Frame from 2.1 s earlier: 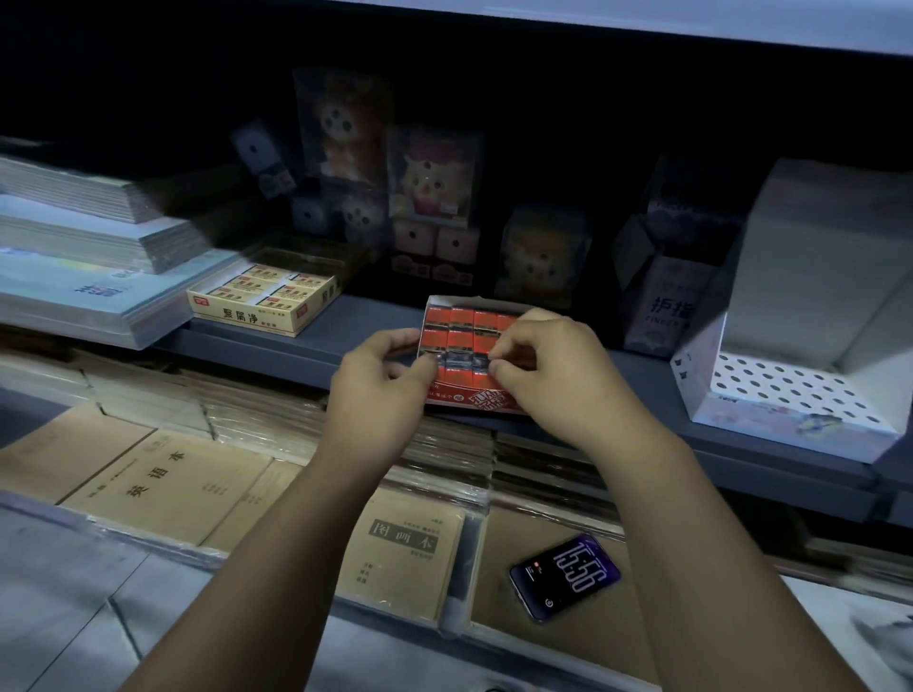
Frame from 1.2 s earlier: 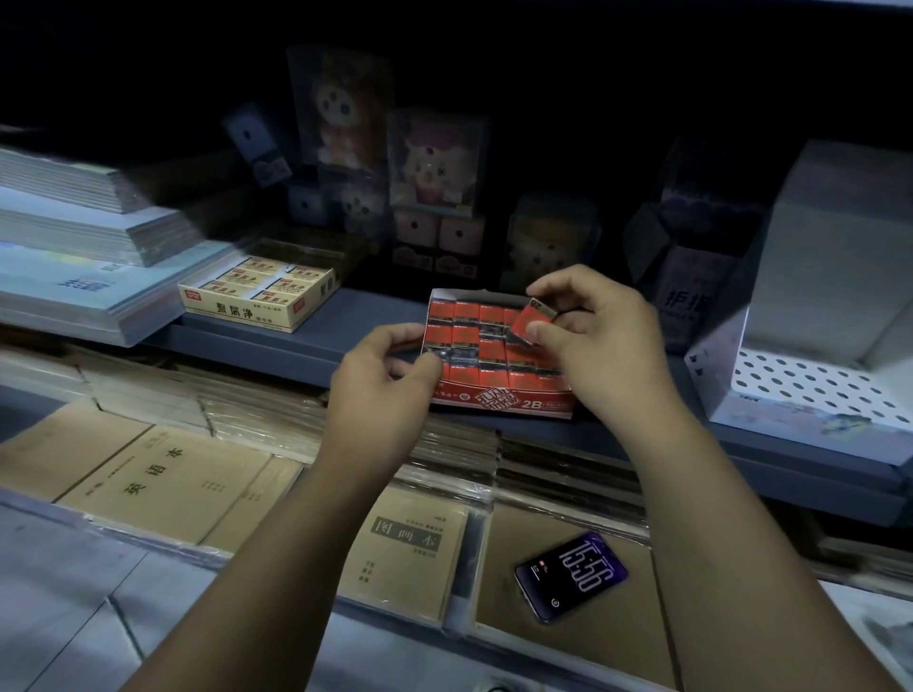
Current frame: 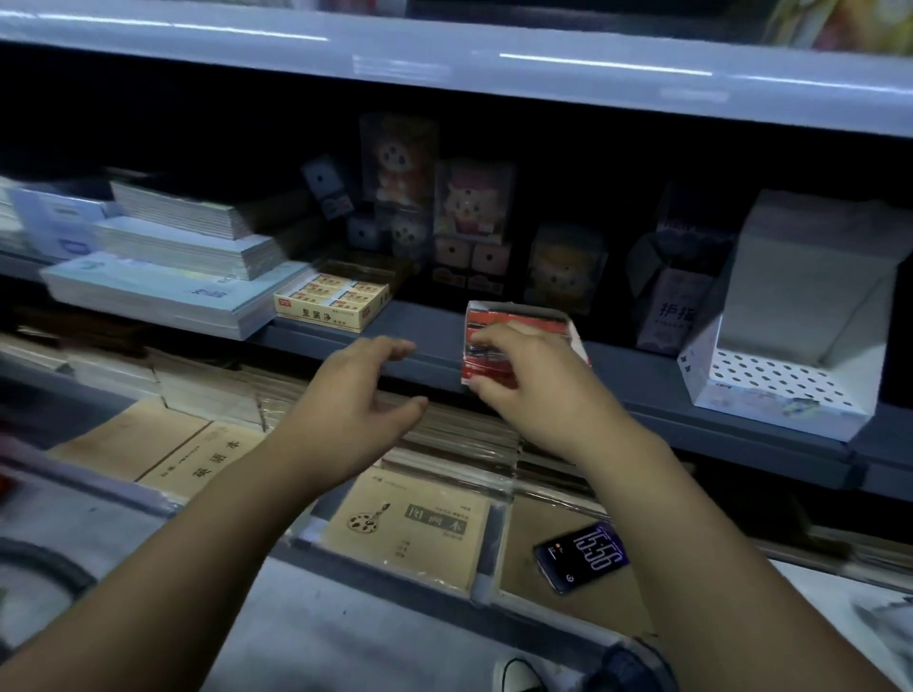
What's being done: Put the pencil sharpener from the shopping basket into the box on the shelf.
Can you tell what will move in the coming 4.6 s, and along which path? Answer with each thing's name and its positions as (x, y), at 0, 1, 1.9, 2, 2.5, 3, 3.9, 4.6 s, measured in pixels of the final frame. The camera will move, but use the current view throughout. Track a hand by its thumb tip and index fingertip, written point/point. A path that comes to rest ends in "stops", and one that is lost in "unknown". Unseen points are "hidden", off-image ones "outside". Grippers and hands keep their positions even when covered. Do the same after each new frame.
left hand: (425, 397)/(416, 338) outside outside outside outside outside outside outside
right hand: (472, 374)/(469, 330) outside outside outside outside outside outside outside

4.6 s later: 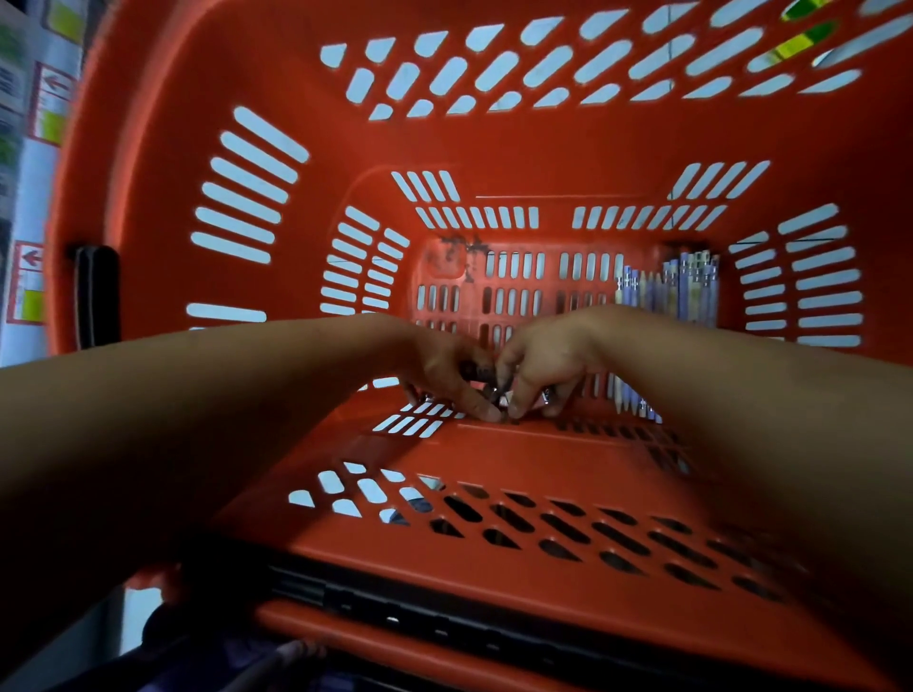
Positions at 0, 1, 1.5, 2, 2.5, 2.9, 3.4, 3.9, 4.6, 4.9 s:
bunch of small red sharpeners: (489, 387) (480, 377) (481, 382) (483, 373) (482, 365) (476, 284) (453, 217) hidden hidden hidden
left hand: (502, 426)/(493, 402) (497, 414)/(492, 381) (455, 406)/(473, 386) (479, 398)/(482, 378) (494, 405)/(484, 381) (503, 325)/(494, 313) (516, 222)/(510, 215) unknown
right hand: (519, 417)/(504, 399) (503, 400)/(503, 398) (506, 399)/(502, 393) (504, 400)/(493, 390) (501, 391)/(492, 380) (508, 304)/(506, 283) (571, 205)/(564, 214) unknown

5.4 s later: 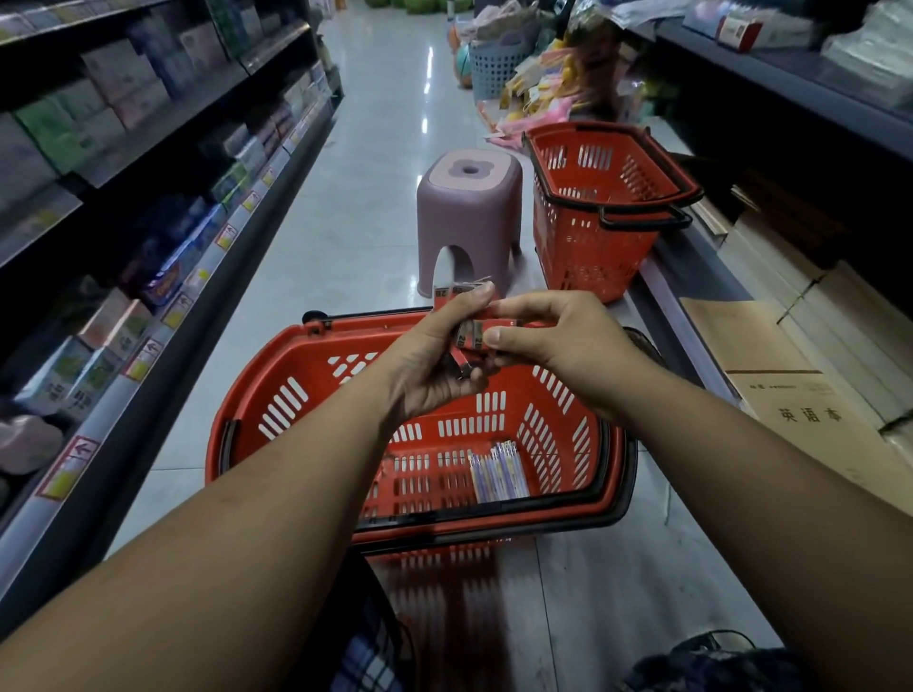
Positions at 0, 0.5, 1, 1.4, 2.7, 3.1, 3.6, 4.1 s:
bunch of small red sharpeners: (468, 331) (455, 326) (450, 317) (448, 311) outside hidden hidden hidden
left hand: (500, 290)/(510, 326) (480, 280)/(500, 311) (469, 277)/(493, 312) (461, 266)/(483, 300) unknown
right hand: (489, 337)/(486, 313) (464, 328)/(465, 299) (481, 332)/(479, 311) (496, 313)/(494, 306) outside unknown

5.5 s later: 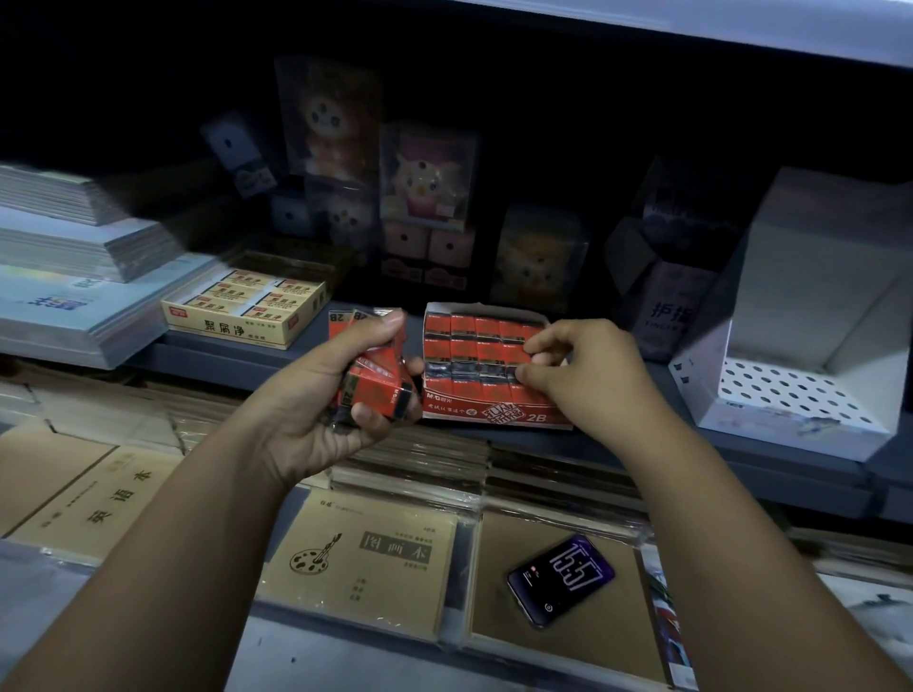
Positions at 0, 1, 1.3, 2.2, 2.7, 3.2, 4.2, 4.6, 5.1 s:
bunch of small red sharpeners: (368, 375) (358, 390) (360, 388) (368, 394) (369, 393) (362, 404) (357, 398) (358, 389) (362, 388)
small red sharpener: hidden (397, 339) (452, 335) (548, 370) hidden hidden hidden hidden hidden
small red sharpener: hidden hidden hidden hidden hidden hidden (455, 348) (445, 381) (439, 379)
left hand: (408, 326)/(421, 348) (407, 346)/(428, 367) (405, 342)/(404, 356) (418, 351)/(419, 357) (412, 348)/(415, 366) (416, 375)/(425, 385) (401, 342)/(405, 366) (379, 316)/(399, 358) (361, 307)/(395, 351)
right hand: (518, 366)/(524, 351) (415, 326)/(409, 329) (473, 321)/(463, 323) (550, 370)/(549, 365) (477, 331)/(468, 335) (385, 340)/(390, 349) (474, 347)/(477, 338) (454, 391)/(458, 381) (447, 354)/(433, 354)

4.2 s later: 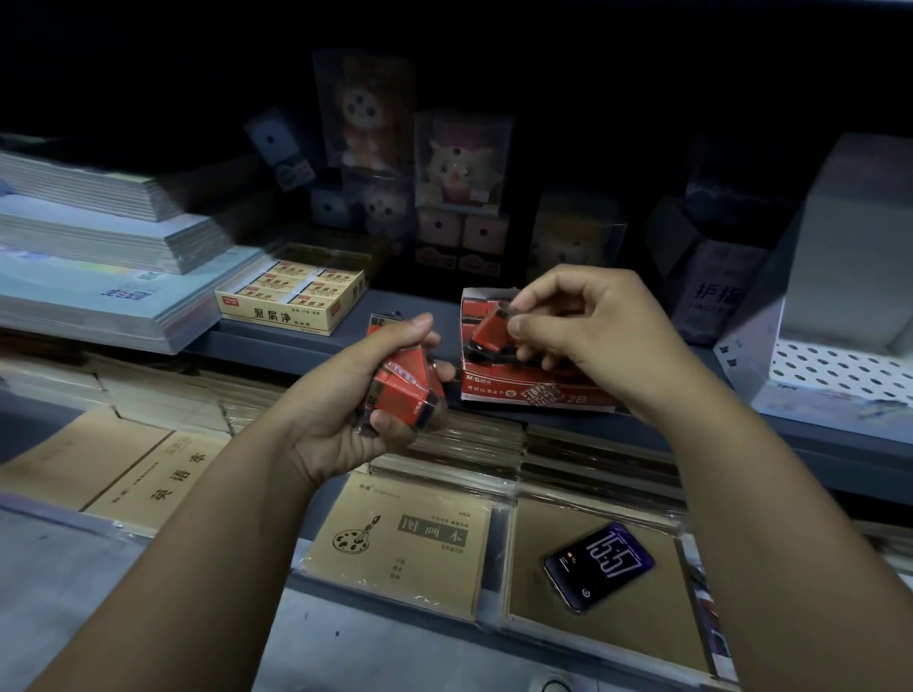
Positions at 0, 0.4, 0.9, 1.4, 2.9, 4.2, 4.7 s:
bunch of small red sharpeners: (401, 378) (400, 371) (404, 370) (403, 370) (397, 352) stops
small red sharpener: (494, 331) (484, 363) (477, 362) stops
small red sharpener: hidden hidden hidden (406, 336) (505, 362) hidden (506, 362)
small red sharpener: hidden hidden hidden hidden hidden (469, 306) (546, 359)
left hand: (443, 324)/(446, 348) (420, 299)/(439, 341) (403, 290)/(435, 334) (384, 282)/(466, 337) (367, 291)/(417, 318) stops
right hand: (513, 329)/(516, 320) (493, 373)/(497, 362) (486, 337)/(472, 337) (410, 334)/(413, 324) (504, 358)/(515, 358) (485, 313)/(486, 294) (552, 326)/(534, 328)

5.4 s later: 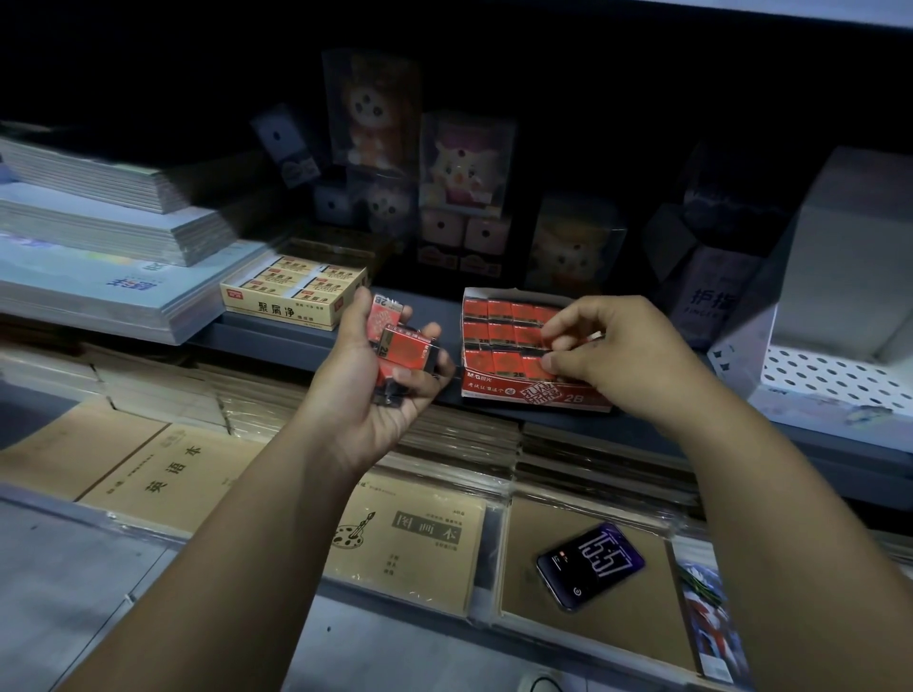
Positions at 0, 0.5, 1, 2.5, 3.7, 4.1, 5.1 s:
bunch of small red sharpeners: (399, 350) (403, 349) (398, 353) (412, 374) (409, 384) (420, 394) (413, 390)
small red sharpener: (408, 350) (412, 350) (417, 338) (565, 362) hidden hidden (565, 370)
small red sharpener: hidden hidden hidden (403, 342) (403, 349) (414, 358) (598, 353)
left hand: (375, 287)/(420, 318) (379, 287)/(421, 320) (378, 288)/(434, 328) (402, 305)/(450, 366) (408, 311)/(448, 354) (413, 312)/(468, 356) (432, 351)/(450, 358)
right hand: (539, 361)/(541, 338) (513, 336)/(507, 332) (438, 330)/(436, 331) (560, 351)/(550, 338) (417, 341)/(414, 330) (418, 356)/(427, 339) (607, 355)/(605, 346)

